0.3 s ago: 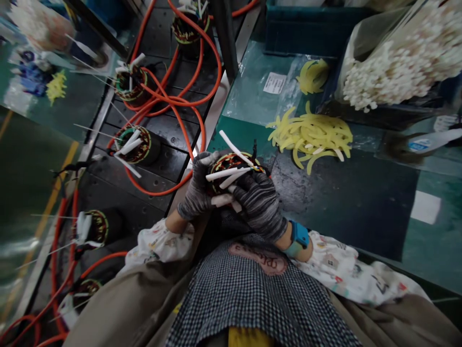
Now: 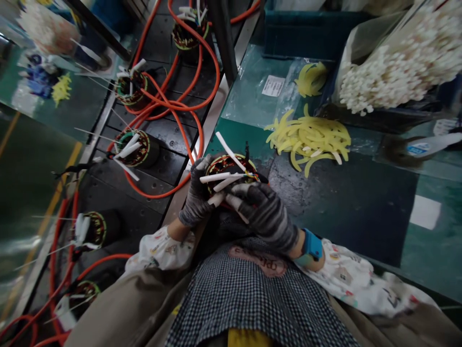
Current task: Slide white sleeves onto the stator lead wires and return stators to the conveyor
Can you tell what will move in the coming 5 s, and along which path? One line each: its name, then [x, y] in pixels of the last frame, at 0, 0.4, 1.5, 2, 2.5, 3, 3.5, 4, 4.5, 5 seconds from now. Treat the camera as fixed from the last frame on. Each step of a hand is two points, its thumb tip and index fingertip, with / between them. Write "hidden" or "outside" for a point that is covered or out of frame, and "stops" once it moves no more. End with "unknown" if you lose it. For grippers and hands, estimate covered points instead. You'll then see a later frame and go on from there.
stator with white sleeves and orange cable: [230, 179] [239, 181] [247, 180] [258, 172] [261, 170] [256, 175] [237, 160] [239, 159] stops
left hand: [221, 197]/[205, 160] [236, 199]/[220, 163] [248, 194]/[231, 160] [248, 192]/[245, 150] [248, 191]/[249, 146] [246, 190]/[244, 147] [231, 170]/[229, 145] [243, 174]/[241, 172] [246, 173]/[241, 167] [249, 176]/[243, 170]
right hand: [234, 196]/[220, 193] [243, 185]/[242, 153] [251, 189]/[245, 172] [264, 185]/[252, 174] [262, 186]/[255, 169] [255, 187]/[255, 158] [235, 162]/[237, 158] [365, 128]/[368, 115] [400, 106]/[415, 109] [294, 154]/[307, 161]

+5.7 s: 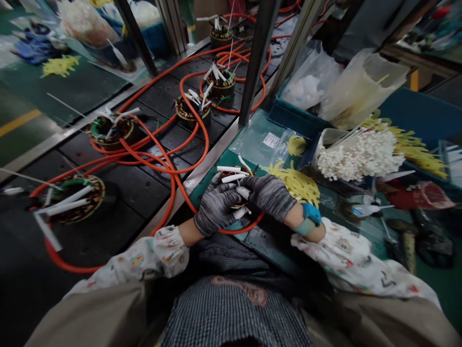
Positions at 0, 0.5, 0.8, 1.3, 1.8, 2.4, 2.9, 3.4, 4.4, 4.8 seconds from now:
thin white cable tie: [255, 203] [250, 204] [248, 205] [245, 198] [249, 205] [252, 187] [251, 176] [256, 176] stops
thin white cable tie: hidden hidden hidden hidden hidden hidden hidden [264, 206] [242, 221] [238, 213]
left hand: [246, 205]/[249, 198] [247, 206]/[248, 198] [244, 207]/[247, 201] [247, 205]/[243, 202] [244, 207]/[244, 202] [225, 205]/[226, 201] [229, 198]/[232, 198] [232, 206]/[229, 199] [234, 206]/[234, 201] [233, 206]/[235, 199]
right hand: [233, 189]/[236, 190] [241, 194]/[240, 189] [240, 191]/[239, 188] [243, 212]/[243, 209] [250, 165]/[245, 166] [241, 170]/[237, 158] [318, 167]/[317, 163] [296, 187]/[293, 186] [269, 245]/[254, 260] [238, 204]/[238, 194]

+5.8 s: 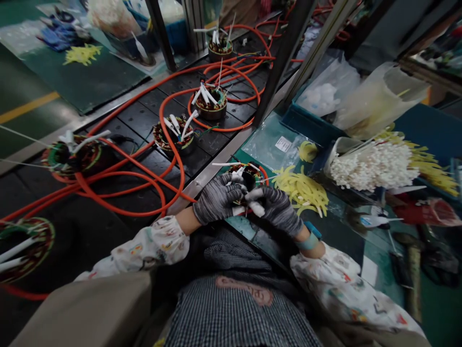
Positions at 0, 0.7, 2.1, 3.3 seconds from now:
stator with white sleeves and orange cable: [244, 185] [243, 184] [250, 211] [271, 197]
thin white cable tie: [266, 179] [270, 178] [279, 237] hidden
thin white cable tie: [246, 210] hidden [245, 241] [261, 236]
left hand: [245, 206]/[245, 201] [239, 205]/[241, 201] [244, 222]/[255, 193] [281, 194]/[277, 189]
right hand: [247, 200]/[244, 200] [248, 185]/[240, 187] [250, 235]/[245, 223] [282, 212]/[293, 220]

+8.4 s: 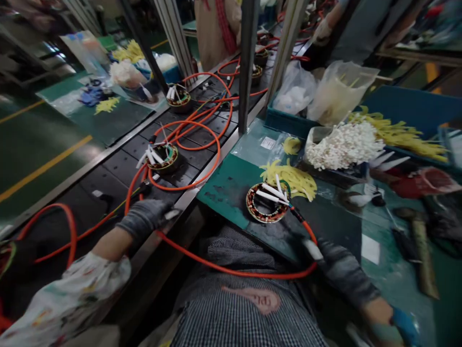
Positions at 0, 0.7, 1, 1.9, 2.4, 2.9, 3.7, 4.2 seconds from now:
stator with white sleeves and orange cable: [267, 202] [263, 206] [262, 207] [264, 208] [264, 208] [265, 206] [264, 206] [256, 202]
left hand: [180, 208]/[173, 213] [258, 224]/[261, 211] [276, 194]/[276, 191] [281, 201]/[279, 196] [281, 205]/[293, 207] [291, 203]/[294, 202] [278, 225]/[294, 225] [283, 230]/[292, 224]

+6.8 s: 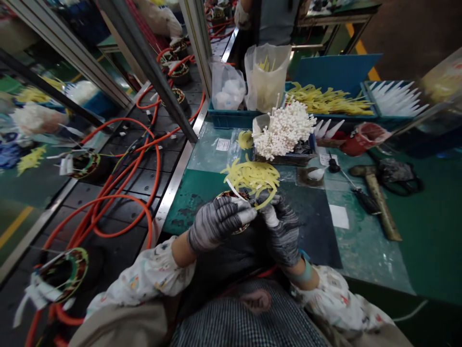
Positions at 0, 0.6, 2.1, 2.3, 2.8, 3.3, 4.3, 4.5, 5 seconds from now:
stator with white sleeves and orange cable: [233, 212] [230, 210] [220, 223] [220, 225] [220, 224] [218, 228] [216, 232] [216, 232] [221, 229]
curved yellow insulation strip: [266, 200] [243, 206] hidden hidden hidden hidden hidden hidden hidden
left hand: [241, 219]/[256, 214] [232, 212]/[234, 188] [213, 250]/[203, 211] unknown
right hand: [260, 198]/[255, 198] [237, 215]/[232, 206] [215, 242]/[207, 235] [217, 243]/[209, 239] [214, 241]/[206, 239] [213, 244]/[205, 240] [214, 250]/[204, 241] [210, 251]/[202, 242] [235, 240]/[223, 225]

